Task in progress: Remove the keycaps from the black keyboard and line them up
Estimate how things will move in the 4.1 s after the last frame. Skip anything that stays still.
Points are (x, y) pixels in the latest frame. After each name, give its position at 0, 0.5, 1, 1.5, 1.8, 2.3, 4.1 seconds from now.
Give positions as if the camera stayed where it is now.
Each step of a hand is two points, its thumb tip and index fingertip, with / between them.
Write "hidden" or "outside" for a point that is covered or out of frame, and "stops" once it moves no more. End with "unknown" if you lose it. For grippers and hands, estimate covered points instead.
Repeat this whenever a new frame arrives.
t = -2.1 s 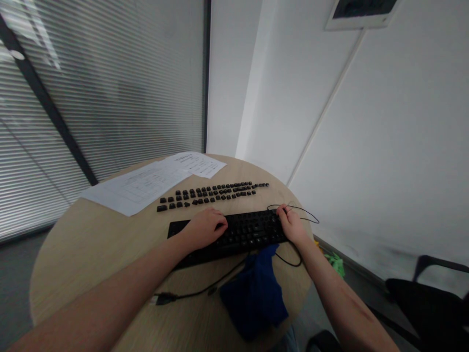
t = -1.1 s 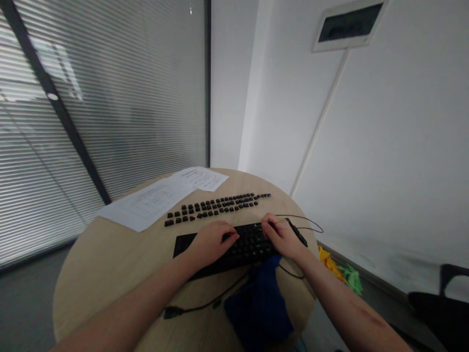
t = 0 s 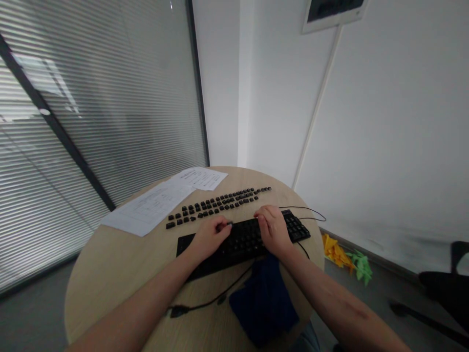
wire keycap puller: (258, 217) hidden hidden hidden hidden hidden (297, 209)
black keycap: (228, 224) (238, 229) (249, 220) (273, 199) (265, 198) (263, 197) (260, 197)
left hand: (231, 226)/(225, 234) (238, 233)/(232, 240) (234, 232)/(233, 238) (231, 237)/(230, 240) (232, 241)/(231, 243) (231, 240)/(230, 243) (228, 235)/(230, 235)
right hand: (260, 216)/(253, 220) (243, 235)/(238, 229) (251, 225)/(249, 219) (275, 200)/(277, 199) (268, 200)/(269, 199) (265, 198)/(265, 196) (294, 205)/(290, 210)

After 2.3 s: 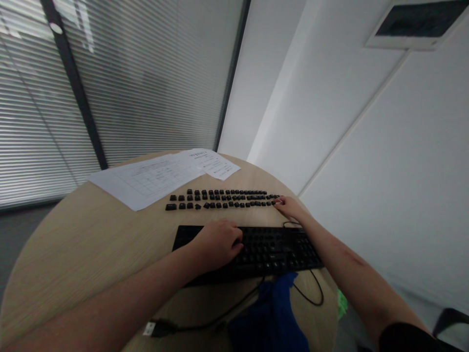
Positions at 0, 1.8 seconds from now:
left hand: (240, 246)/(237, 248) (236, 238)/(237, 238)
right hand: (276, 205)/(275, 203) (314, 224)/(304, 228)

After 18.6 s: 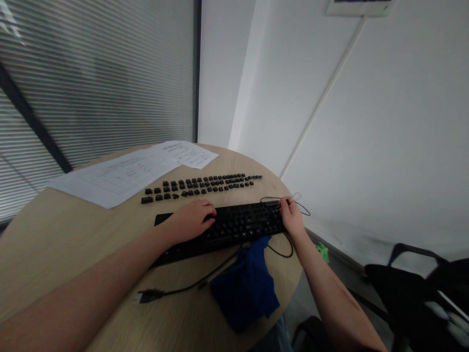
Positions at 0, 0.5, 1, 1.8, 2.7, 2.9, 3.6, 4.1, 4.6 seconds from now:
wire keycap puller: hidden hidden (279, 207) (238, 221) (247, 207) (247, 206) hidden hidden hidden
black keycap: hidden hidden (269, 207) (225, 215) (222, 208) (224, 210) (232, 217) stops
left hand: (214, 219)/(216, 218) (214, 220)/(215, 219) (220, 221)/(221, 220) (229, 221)/(234, 215) (224, 213)/(226, 207) (226, 216)/(226, 210) (229, 221)/(232, 217) (229, 221)/(233, 218) (227, 224)/(233, 221)

